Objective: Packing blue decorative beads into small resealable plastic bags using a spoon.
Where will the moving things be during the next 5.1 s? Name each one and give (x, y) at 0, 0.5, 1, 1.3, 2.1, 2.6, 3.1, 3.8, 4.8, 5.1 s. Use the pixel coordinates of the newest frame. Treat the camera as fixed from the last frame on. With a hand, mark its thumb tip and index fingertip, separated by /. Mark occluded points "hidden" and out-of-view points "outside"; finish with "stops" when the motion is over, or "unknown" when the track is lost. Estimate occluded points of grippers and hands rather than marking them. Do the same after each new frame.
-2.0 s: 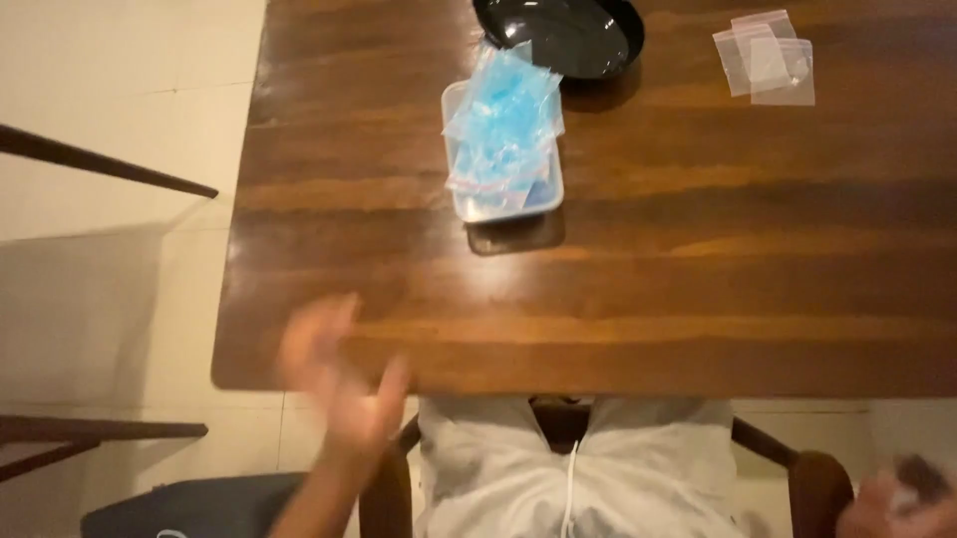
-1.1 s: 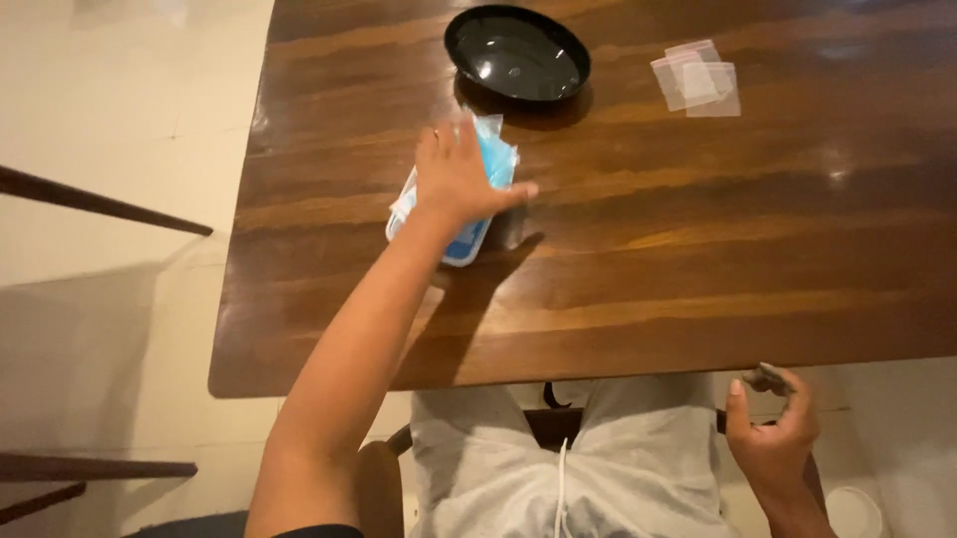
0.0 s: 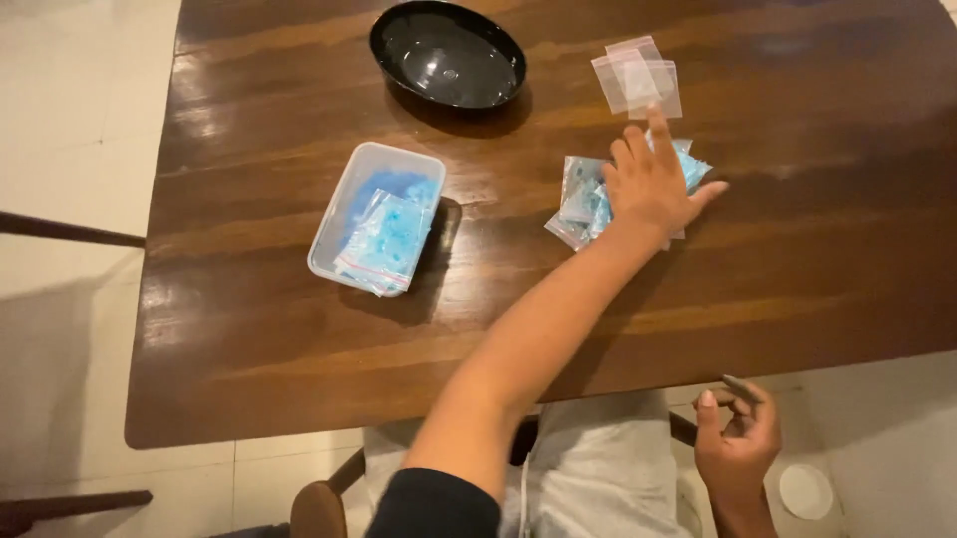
clear plastic tub of blue beads: (378, 221) (378, 221) (378, 221) (378, 221) (378, 221) (378, 221) (378, 221) (376, 222) (474, 276) (472, 272)
clear rectangular plastic lid: (378, 214) (378, 214) (378, 214) (378, 214) (378, 214) (378, 214) (378, 214) (378, 217) (483, 269) (481, 266)
white plastic spoon: hidden hidden hidden hidden hidden hidden (382, 235) (370, 238) (469, 283) (471, 279)
black oval dish: (447, 55) (447, 55) (447, 55) (447, 55) (447, 55) (447, 55) (447, 55) (447, 55) (443, 72) (445, 101)
small bunch of blue-stained zip bags: (383, 239) (402, 230) (404, 230) (402, 243) (396, 243) (480, 159) (659, 214) stops
left hand: (724, 183)/(651, 108) (446, 255)/(350, 203) (360, 281)/(368, 282) (414, 319)/(371, 280) (421, 259)/(355, 236) (509, 192)/(478, 170) (669, 177)/(621, 116) (422, 293)/(274, 236) (436, 354)/(382, 230) (434, 349)/(402, 244)
right hand: (709, 394)/(727, 382) (712, 387)/(733, 376) (718, 385)/(733, 375) (718, 386)/(736, 376) (717, 388)/(737, 377) (713, 390)/(731, 378) (717, 389)/(732, 377) (418, 183)/(437, 141) (466, 126)/(466, 114) (495, 148)/(491, 141)

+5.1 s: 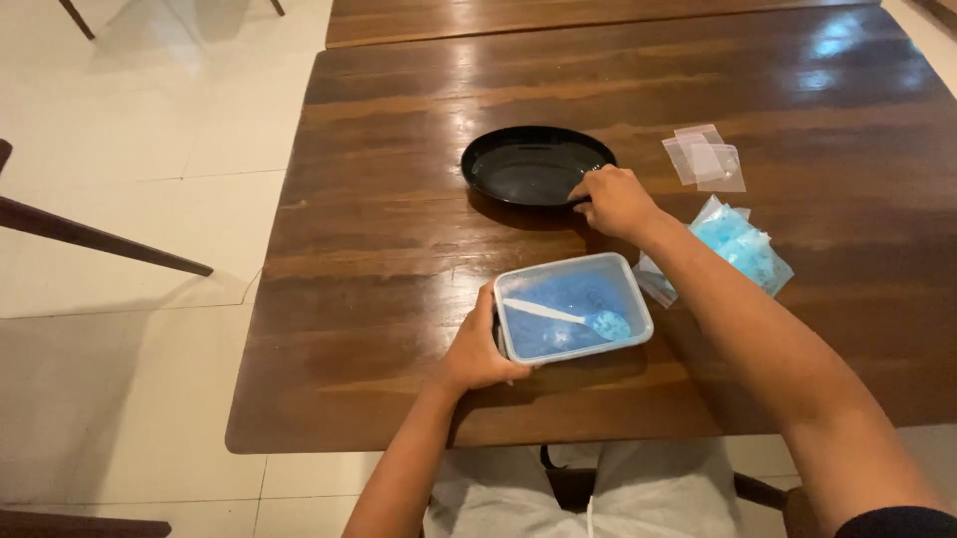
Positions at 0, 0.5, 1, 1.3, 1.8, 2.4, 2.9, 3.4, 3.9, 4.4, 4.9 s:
clear rectangular plastic lid: (573, 308) (567, 308) (566, 308) (567, 307) (564, 309) (556, 307) (566, 294) (675, 291) (603, 326) (379, 243) (387, 261)
left hand: (538, 377)/(509, 281) (533, 368)/(511, 280) (535, 370)/(507, 284) (553, 373)/(508, 287) (559, 366)/(510, 284) (554, 371)/(506, 291) (565, 364)/(506, 283) (503, 340)/(469, 297) (506, 301)/(537, 306) (309, 254)/(324, 253) (371, 272)/(325, 273)
right hand: (579, 208)/(574, 202) (585, 265)/(594, 258) (573, 238)/(602, 254) (576, 239)/(607, 255) (579, 241)/(616, 252) (518, 252)/(552, 252) (537, 240)/(581, 239) (741, 306)/(761, 288) (657, 391)/(674, 376) (748, 277)/(773, 273) (747, 267)/(777, 245)

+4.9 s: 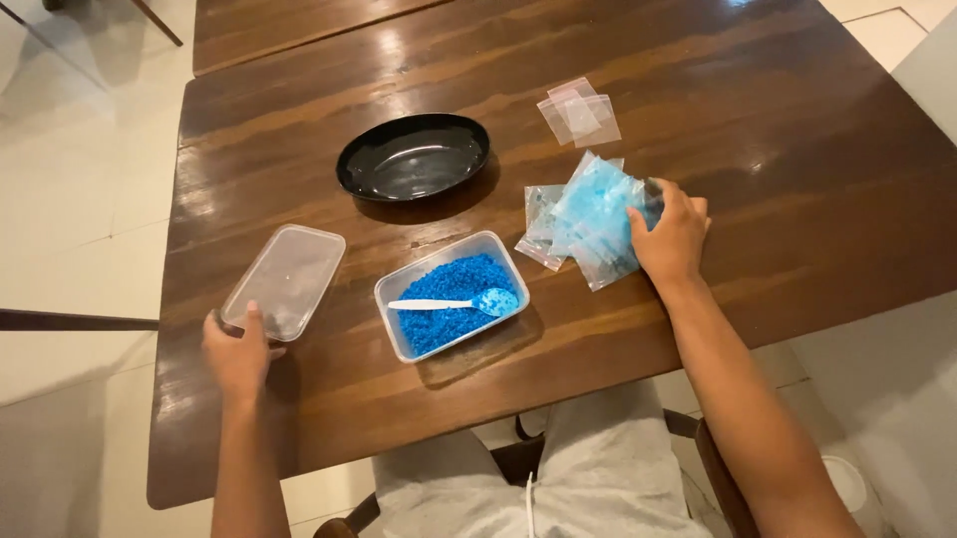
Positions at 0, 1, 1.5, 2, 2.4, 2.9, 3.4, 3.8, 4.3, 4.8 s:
single small clear zip bag: (643, 206) (523, 126) (466, 136) (480, 212) (468, 239) (457, 217) (461, 213) (466, 215) (466, 206) (458, 197)
left hand: (263, 298)/(221, 308) (480, 223)/(495, 219) (449, 109)/(450, 145) (486, 178)/(458, 203) (484, 215)/(456, 231) (486, 230)/(465, 210) (463, 230)/(500, 209) (488, 242)/(492, 215) (495, 231)/(491, 200) (484, 221)/(482, 204)
right hand: (629, 213)/(651, 185) (557, 95)/(565, 96) (481, 127)/(488, 59) (493, 159)/(462, 143) (483, 190)/(463, 186) (490, 210)/(485, 212) (500, 196)/(480, 205) (506, 200)/(483, 216) (496, 210)/(482, 228) (483, 208)/(463, 216)

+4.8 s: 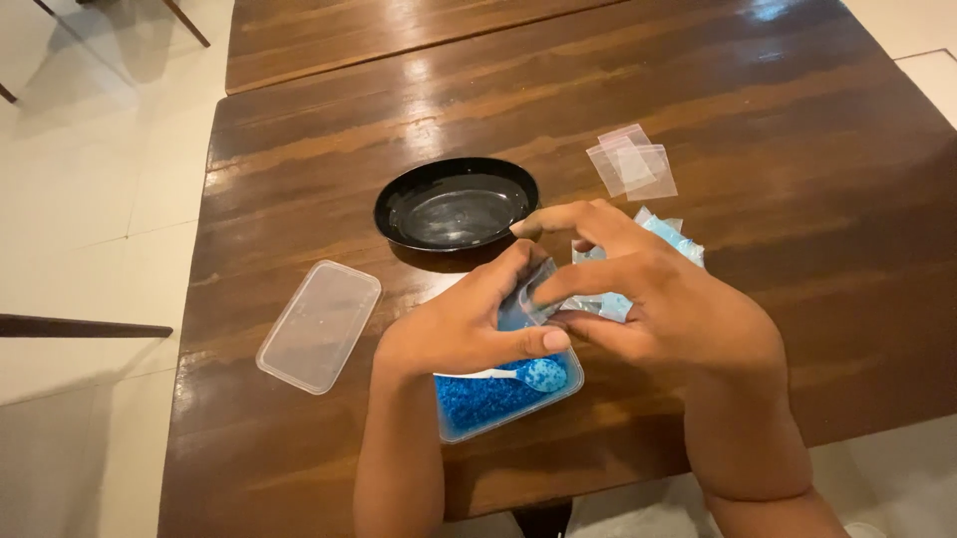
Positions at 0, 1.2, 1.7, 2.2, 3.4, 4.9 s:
white plastic spoon: (505, 374) (505, 374) (463, 372) hidden (526, 360) (543, 346)
single small clear zip bag: (529, 296) (369, 281) (317, 306) (330, 300) (424, 393) (418, 399)
left hand: (565, 337)/(548, 293) (405, 333)/(391, 257) (356, 363)/(336, 278) (367, 356)/(349, 273) (489, 432)/(421, 365) (485, 440)/(420, 370)
right hand: (559, 314)/(536, 322) (574, 277)/(580, 275) (460, 388)/(463, 368) (444, 368)/(463, 362) (548, 359)/(530, 367) (573, 346)/(561, 352)

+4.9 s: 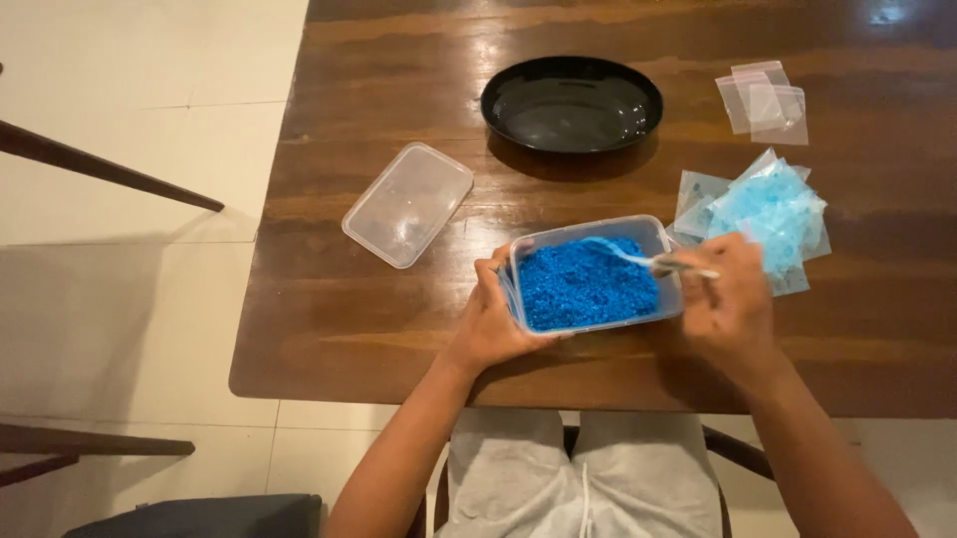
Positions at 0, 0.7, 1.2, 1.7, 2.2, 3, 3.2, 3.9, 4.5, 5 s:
clear plastic tub of blue beads: (592, 276) (595, 281) (599, 292) (600, 292) (604, 300) stops
white plastic spoon: (646, 262) (689, 266) (635, 277) (587, 327) (682, 300) (634, 308) (643, 329) (648, 329) (677, 328) (697, 297)
left hand: (568, 338)/(516, 260) (572, 340)/(520, 261) (570, 351)/(517, 272) (570, 350)/(514, 275) (578, 361)/(517, 273) (576, 363)/(534, 269) (571, 362)/(529, 270) (577, 360)/(520, 277) (576, 360)/(518, 277) (573, 363)/(532, 272)
right hand: (687, 262)/(664, 271) (729, 264)/(709, 265) (676, 276)/(649, 285) (632, 337)/(599, 338) (718, 291)/(704, 286) (649, 308)/(631, 306) (679, 345)/(659, 339) (677, 335)/(661, 336) (722, 338)/(698, 326) (729, 305)/(710, 297)

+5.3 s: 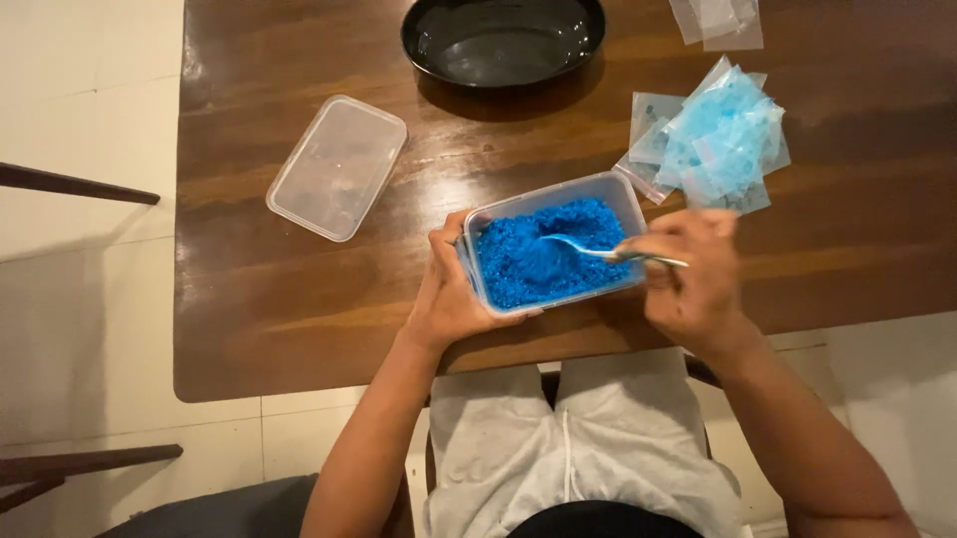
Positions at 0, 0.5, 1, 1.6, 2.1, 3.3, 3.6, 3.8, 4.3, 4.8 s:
white plastic spoon: (609, 254) (615, 254) (609, 252) (604, 254) (651, 218) (651, 225) (595, 223) (565, 267) (618, 259) (619, 282)
right hand: (646, 257)/(623, 252) (664, 253)/(633, 254) (650, 250)/(617, 262) (631, 251)/(623, 253) (693, 208)/(672, 206) (692, 215)/(675, 216) (624, 211)/(609, 215) (598, 274)/(579, 278) (657, 254)/(634, 250) (649, 286)/(632, 276)

